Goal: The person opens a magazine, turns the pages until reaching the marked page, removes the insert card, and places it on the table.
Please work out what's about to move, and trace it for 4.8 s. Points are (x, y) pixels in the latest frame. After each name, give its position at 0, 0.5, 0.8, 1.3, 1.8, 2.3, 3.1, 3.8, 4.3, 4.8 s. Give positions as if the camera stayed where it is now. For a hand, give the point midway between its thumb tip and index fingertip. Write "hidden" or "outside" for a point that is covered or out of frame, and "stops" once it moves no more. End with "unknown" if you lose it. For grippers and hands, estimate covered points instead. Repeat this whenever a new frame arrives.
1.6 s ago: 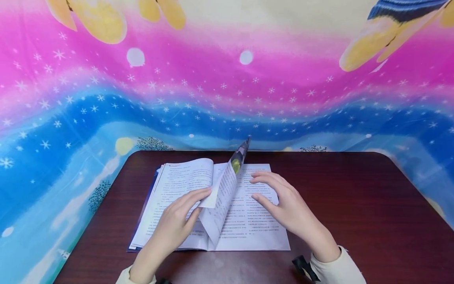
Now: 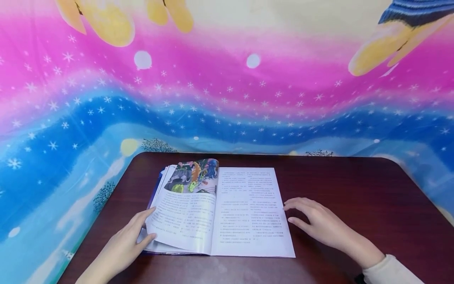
left hand: (158, 224) (155, 232) (154, 233) (154, 235) (153, 235) (153, 235) (155, 234) (210, 216) (243, 215) (240, 212)
right hand: (290, 216) (289, 224) (286, 232) (287, 237) (287, 236) (284, 231) (271, 215) (259, 206) (253, 202) (248, 203)

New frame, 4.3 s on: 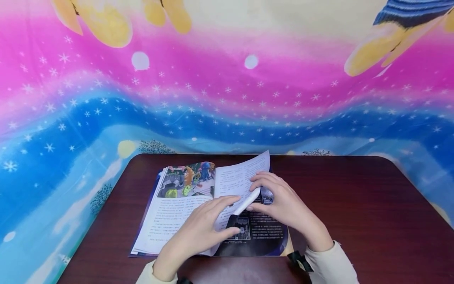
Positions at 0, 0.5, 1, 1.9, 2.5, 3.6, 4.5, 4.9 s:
left hand: (243, 214) (240, 212) (229, 206) (206, 211) (178, 214) (156, 224) (153, 236) (154, 238)
right hand: (252, 201) (247, 203) (250, 198) (265, 198) (275, 208) (285, 229) (287, 237) (287, 237)

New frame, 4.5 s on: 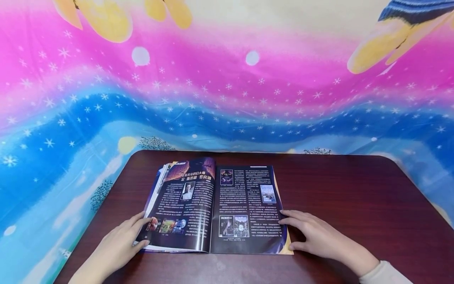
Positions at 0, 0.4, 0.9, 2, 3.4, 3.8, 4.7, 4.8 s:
left hand: (153, 232) (153, 234) (153, 234) (151, 237) (241, 207) (229, 200) (183, 202) (177, 205)
right hand: (287, 236) (286, 236) (285, 233) (275, 212) (250, 197) (256, 192) (271, 204) (275, 208)

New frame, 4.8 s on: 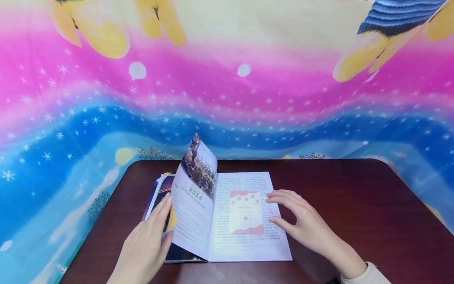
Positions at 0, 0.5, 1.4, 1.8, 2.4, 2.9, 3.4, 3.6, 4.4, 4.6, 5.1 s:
pink and white insert card: (246, 211) (246, 211) (246, 211) (246, 211) (246, 211) (246, 211) (245, 211) (245, 211) (242, 210) (246, 208) (272, 203)
left hand: (174, 213) (152, 226) (150, 243) (158, 241) (163, 244) stops
right hand: (271, 212) (279, 226) (289, 241) (288, 241) (279, 225) (264, 209) (252, 195) (250, 193) (249, 193) (253, 186) (274, 181)

